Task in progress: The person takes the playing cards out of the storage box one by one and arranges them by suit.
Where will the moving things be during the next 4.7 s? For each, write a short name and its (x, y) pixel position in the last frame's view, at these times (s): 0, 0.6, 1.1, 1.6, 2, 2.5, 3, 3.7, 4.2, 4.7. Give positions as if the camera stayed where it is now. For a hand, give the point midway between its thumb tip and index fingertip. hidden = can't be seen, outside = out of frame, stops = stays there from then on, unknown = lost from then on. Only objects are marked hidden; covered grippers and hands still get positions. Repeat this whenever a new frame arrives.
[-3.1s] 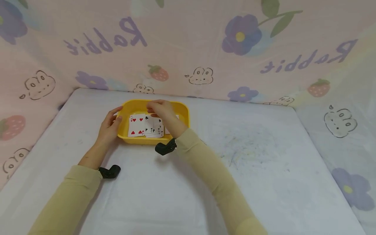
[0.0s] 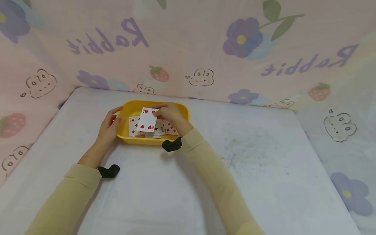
four of hearts card: (147, 120) (173, 113) (196, 110) (202, 114) stops
right hand: (153, 110) (176, 103) (199, 100) (205, 106) (205, 109) (204, 110) (194, 98) (171, 98) (152, 109) (142, 118)

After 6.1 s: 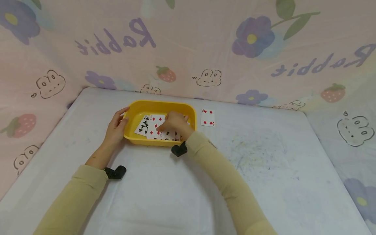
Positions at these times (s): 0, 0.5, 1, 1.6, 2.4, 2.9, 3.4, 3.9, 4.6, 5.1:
three of hearts card: hidden hidden hidden hidden hidden hidden (169, 129) (174, 120) (187, 116) (203, 123)
eight of diamonds card: (179, 128) (179, 128) (179, 128) (179, 128) (179, 128) (179, 128) (172, 116) (173, 124) stops
five of diamonds card: (156, 127) (146, 128) (141, 129) stops
two of spades card: hidden (167, 129) (164, 126) (164, 119) (168, 126) (166, 124) (162, 123) stops
right hand: (162, 127) (162, 118) (163, 111) (167, 109) (175, 121) (174, 120) (172, 114) (175, 110) (186, 105) (203, 111)

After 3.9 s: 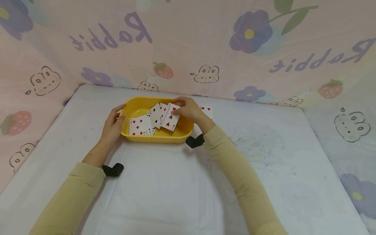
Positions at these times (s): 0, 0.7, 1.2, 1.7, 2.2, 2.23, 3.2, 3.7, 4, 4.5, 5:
three of hearts card: (171, 117) (185, 113) (201, 120) (208, 131) (207, 136) stops
eight of diamonds card: (163, 113) (163, 113) (163, 113) (163, 113) (163, 113) (163, 113) (163, 113) (163, 113) (163, 113) (163, 113) (169, 121)
right hand: (173, 107) (183, 102) (200, 108) (207, 121) (206, 128) (206, 128) (197, 113) (183, 101) (174, 102) (171, 110) (169, 116)

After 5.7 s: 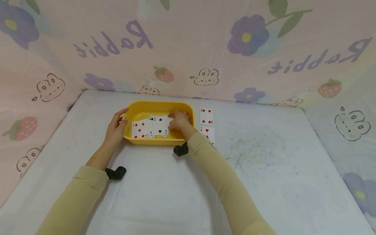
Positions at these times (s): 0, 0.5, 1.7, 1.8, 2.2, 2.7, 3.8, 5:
eight of diamonds card: (170, 123) (167, 122) (180, 109) (183, 109) (200, 108) (217, 112) (226, 118) (225, 119)
right hand: (170, 122) (173, 118) (186, 99) (189, 99) (207, 99) (223, 103) (231, 113) (197, 101)

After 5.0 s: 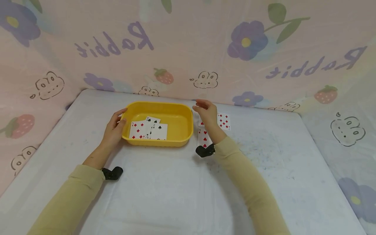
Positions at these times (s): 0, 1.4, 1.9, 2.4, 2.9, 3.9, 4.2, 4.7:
five of diamonds card: (138, 131) (138, 131) (138, 130) (143, 130) (147, 124) (172, 111) (183, 114) (203, 125)
right hand: (196, 103) (141, 117) (138, 124) (143, 126) (151, 115) (176, 100) (188, 103) (207, 115)

